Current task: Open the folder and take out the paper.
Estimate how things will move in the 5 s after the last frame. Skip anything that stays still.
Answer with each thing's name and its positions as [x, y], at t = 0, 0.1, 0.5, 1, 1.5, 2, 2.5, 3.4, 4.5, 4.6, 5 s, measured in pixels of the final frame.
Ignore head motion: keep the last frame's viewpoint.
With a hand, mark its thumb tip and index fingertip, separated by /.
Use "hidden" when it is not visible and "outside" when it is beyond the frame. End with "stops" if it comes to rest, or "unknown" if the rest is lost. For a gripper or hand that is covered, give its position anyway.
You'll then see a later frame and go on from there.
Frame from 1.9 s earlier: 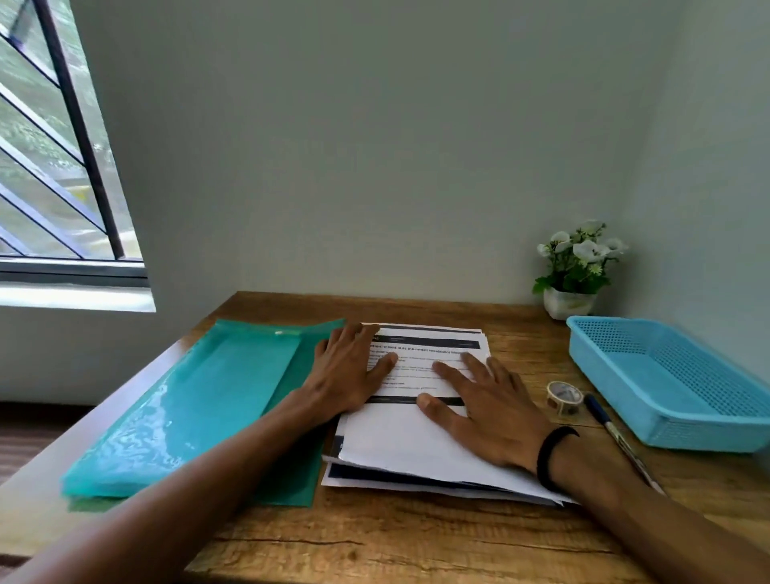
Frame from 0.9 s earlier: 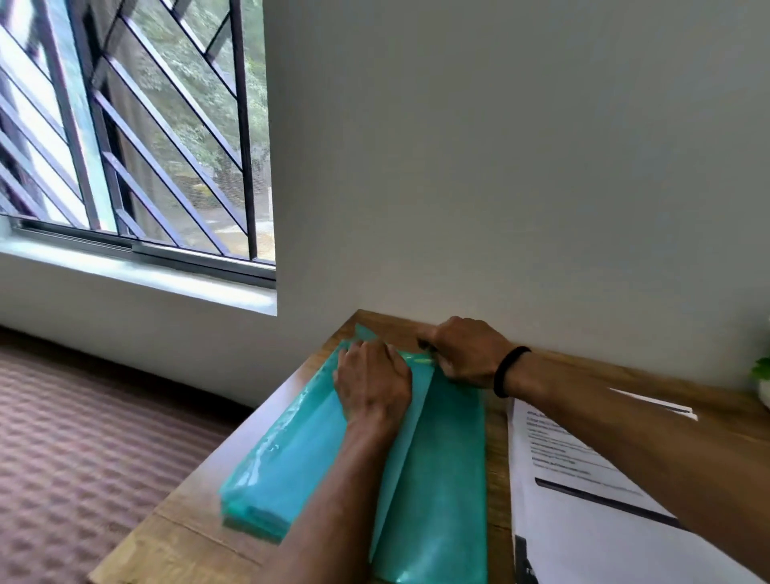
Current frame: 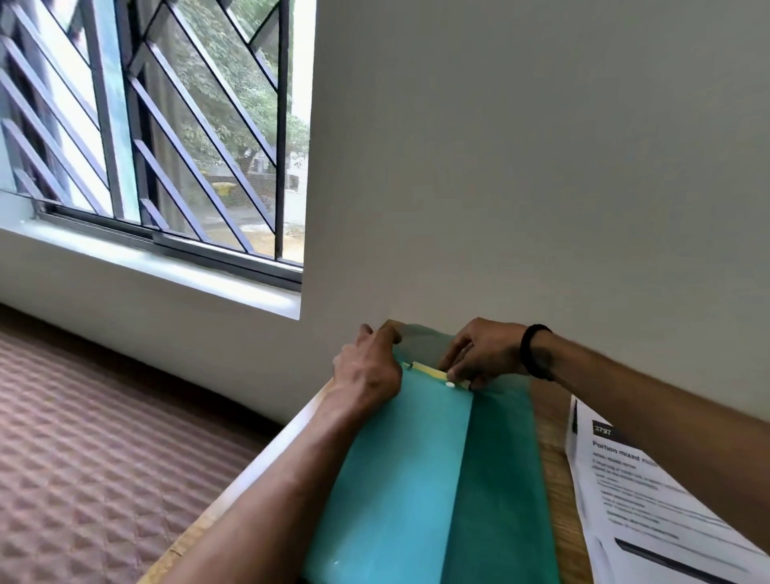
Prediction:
green plastic folder: [391, 470] [394, 472] [396, 469] [392, 460] [416, 461] [415, 480] [452, 529] stops
printed white paper sheet: [686, 542] [686, 542] [686, 542] [686, 542] [686, 542] [686, 542] [686, 542] [671, 555] [694, 540] [689, 537] [703, 568]
bunch of white envelopes with yellow flaps: [421, 415] [425, 418] [426, 415] [424, 412] [450, 372] [447, 395] [470, 394] stops
left hand: [390, 355]/[401, 334] [389, 355]/[400, 339] [395, 350]/[397, 346] [388, 330]/[386, 333] [384, 346]/[383, 338] [442, 372]/[434, 348] [546, 371]/[524, 394] [601, 429]/[585, 425] [638, 436]/[617, 405] [627, 434]/[614, 404] [593, 429]/[642, 447]
right hand: [452, 379]/[446, 374] [448, 376]/[443, 372] [446, 376]/[441, 375] [448, 351]/[441, 340] [493, 295]/[481, 289] [485, 325]/[486, 292] [765, 511]/[769, 471] outside outside outside outside

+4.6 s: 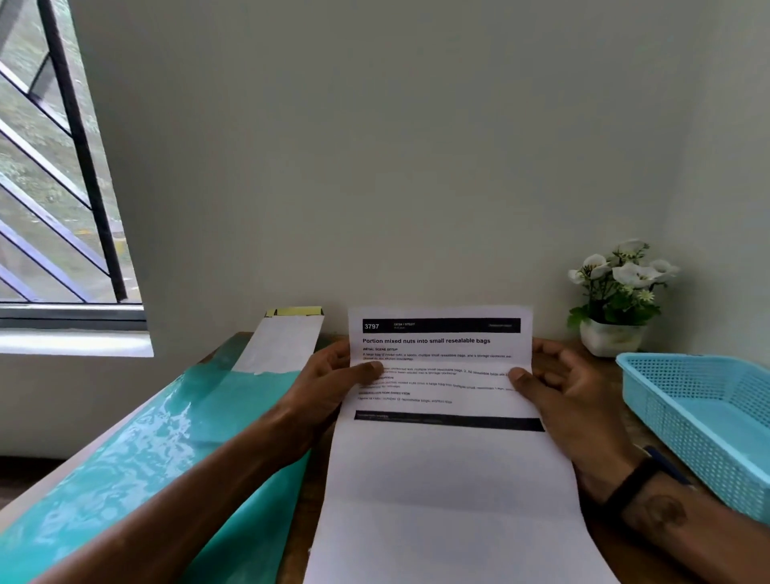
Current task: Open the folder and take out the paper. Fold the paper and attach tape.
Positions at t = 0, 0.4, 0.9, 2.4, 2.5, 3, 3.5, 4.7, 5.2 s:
printed white paper sheet: [445, 434] [452, 452] [446, 424] [447, 370] [446, 364] [435, 373] [438, 371] [439, 389] [442, 456]
left hand: [378, 367]/[378, 348] [359, 372]/[380, 373] [352, 333]/[377, 338] [370, 362]/[374, 352] [367, 363]/[373, 355] [372, 357]/[373, 353] [380, 348]/[377, 333] [388, 357]/[378, 355] [427, 437]/[434, 400]
right hand: [512, 372]/[523, 343] [528, 371]/[509, 359] [494, 385]/[501, 356] [498, 379]/[505, 345] [499, 378]/[502, 348] [520, 381]/[494, 380] [495, 379]/[496, 367] [509, 363]/[503, 353] unknown

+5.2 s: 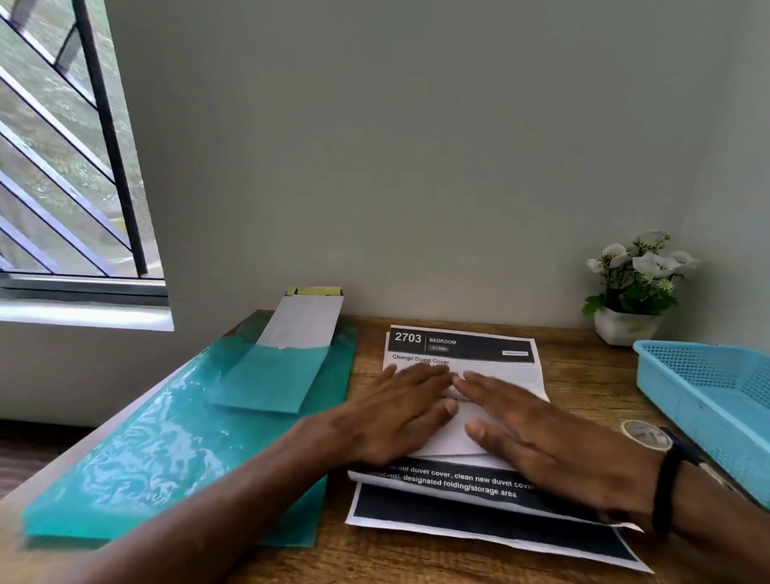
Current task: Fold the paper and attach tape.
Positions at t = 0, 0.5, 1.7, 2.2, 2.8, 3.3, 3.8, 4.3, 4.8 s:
printed white paper sheet: [460, 431] [463, 427] [463, 427] [463, 427] [463, 427] [463, 432] [521, 354] [476, 327] [499, 359]
white envelope with yellow flap: hidden hidden [323, 308] [330, 244] [366, 344] [348, 343] [355, 376] [341, 403] [341, 403]
left hand: [451, 410]/[455, 377] [384, 326]/[383, 346] [282, 325]/[257, 311] [346, 292]/[302, 236] [385, 385]/[393, 293] [336, 371]/[383, 294] [394, 394]/[400, 301] [402, 313]/[414, 320] [429, 345]/[427, 321]

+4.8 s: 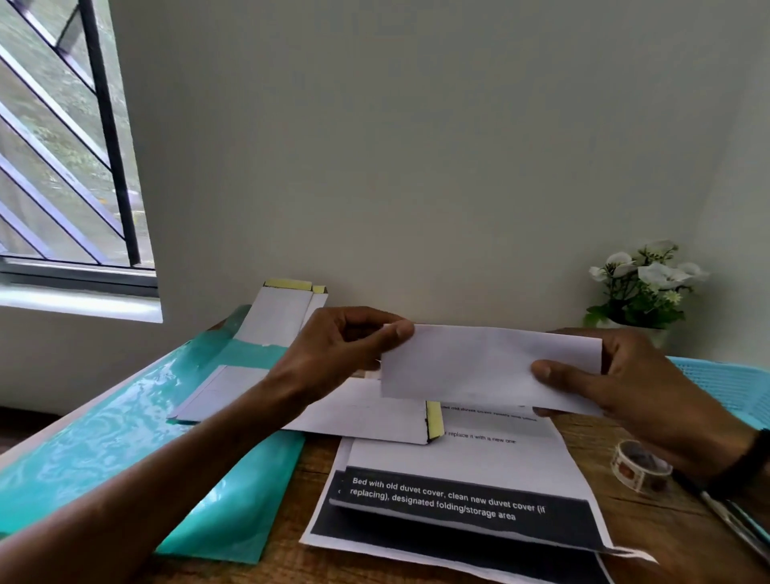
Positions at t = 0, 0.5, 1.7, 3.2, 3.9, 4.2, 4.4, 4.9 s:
printed white paper sheet: [491, 367] [521, 345] [499, 340] [490, 368] [464, 358] [458, 361] hidden hidden
white envelope with yellow flap: [313, 406] [318, 390] [263, 391] [319, 340] [316, 332] [332, 339] [348, 331] [434, 306]
left hand: [412, 348]/[414, 322] [401, 439]/[405, 340] [350, 299]/[325, 342] [395, 391]/[401, 288] [394, 378]/[410, 285] [401, 381]/[423, 288] [408, 382]/[441, 289] [491, 367]/[550, 269]
right hand: [541, 365]/[535, 354] [563, 347]/[563, 332] [541, 352]/[553, 340] [529, 380]/[522, 359] [525, 371]/[532, 356] [502, 394]/[490, 355] [486, 428]/[477, 353] [513, 377]/[509, 342]

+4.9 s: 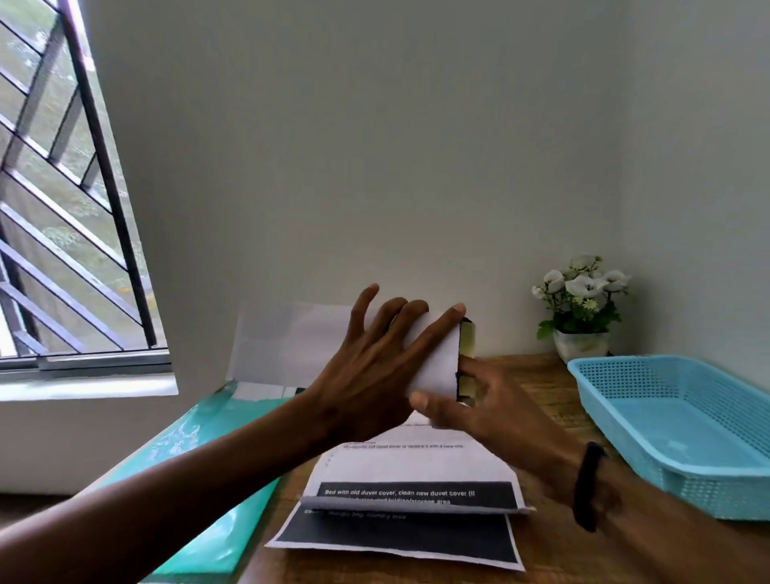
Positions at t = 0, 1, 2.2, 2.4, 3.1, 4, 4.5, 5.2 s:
white envelope with yellow flap: [346, 349] [435, 508] [417, 435] [333, 470] [394, 471] stops
small roll of patterned tape: [539, 460] [539, 460] [539, 460] [539, 460] [539, 460] [537, 451] [431, 397] [442, 403]
left hand: [421, 390]/[448, 304] [420, 401]/[421, 393] [369, 349]/[385, 370] [341, 343]/[366, 359] [361, 362]/[358, 353] [421, 406]/[425, 387] [444, 420]/[437, 376] [436, 411]/[437, 401]
right hand: [415, 394]/[419, 367] [450, 405]/[446, 382] [391, 293]/[388, 345] [344, 334]/[354, 364] [400, 359]/[403, 353] [553, 467]/[528, 419] [442, 425]/[446, 372] [432, 425]/[449, 395]

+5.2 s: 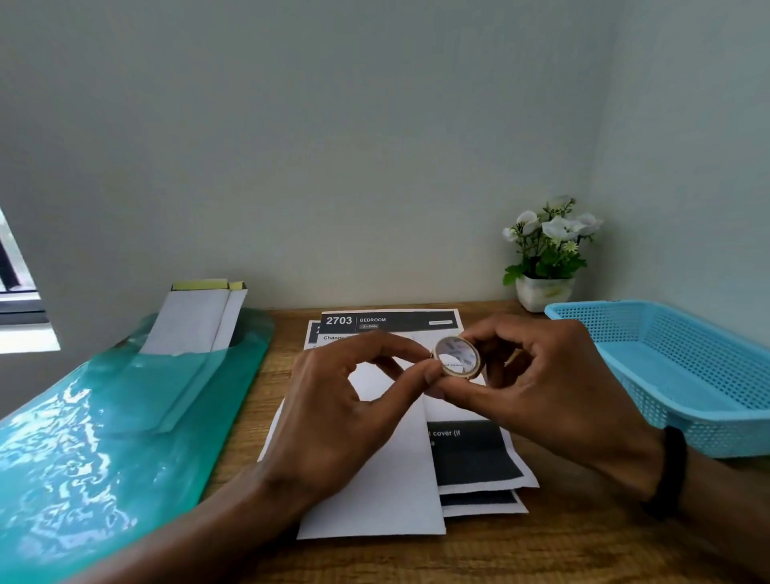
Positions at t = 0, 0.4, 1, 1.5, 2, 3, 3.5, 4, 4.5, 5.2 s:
white envelope with yellow flap: [379, 452] [379, 452] [379, 452] [379, 452] [379, 452] [373, 423] [369, 275] [334, 247] [342, 258] [341, 254]
small roll of patterned tape: [456, 358] [452, 366] [445, 369] [489, 341] [515, 391] [515, 391] [515, 391] hidden hidden hidden
small piece of patterned tape: hidden hidden [412, 361] [395, 337] [432, 354] [398, 328] [445, 225] [394, 326] [391, 340] [389, 348]
left hand: [432, 366]/[429, 354] [428, 369]/[426, 364] [406, 355]/[396, 355] [393, 342]/[384, 342] [404, 364]/[410, 349] [371, 353]/[349, 334] [364, 315]/[371, 312] [357, 323]/[360, 319] [374, 330]/[376, 321] [382, 343]/[369, 325]
right hand: [434, 386]/[445, 346] [433, 398]/[442, 351] [435, 400]/[433, 347] [474, 359]/[478, 304] [479, 324]/[475, 310] [390, 396]/[410, 298] [396, 258]/[491, 196] [391, 324]/[416, 278] [393, 336]/[415, 288] [389, 344]/[407, 292]

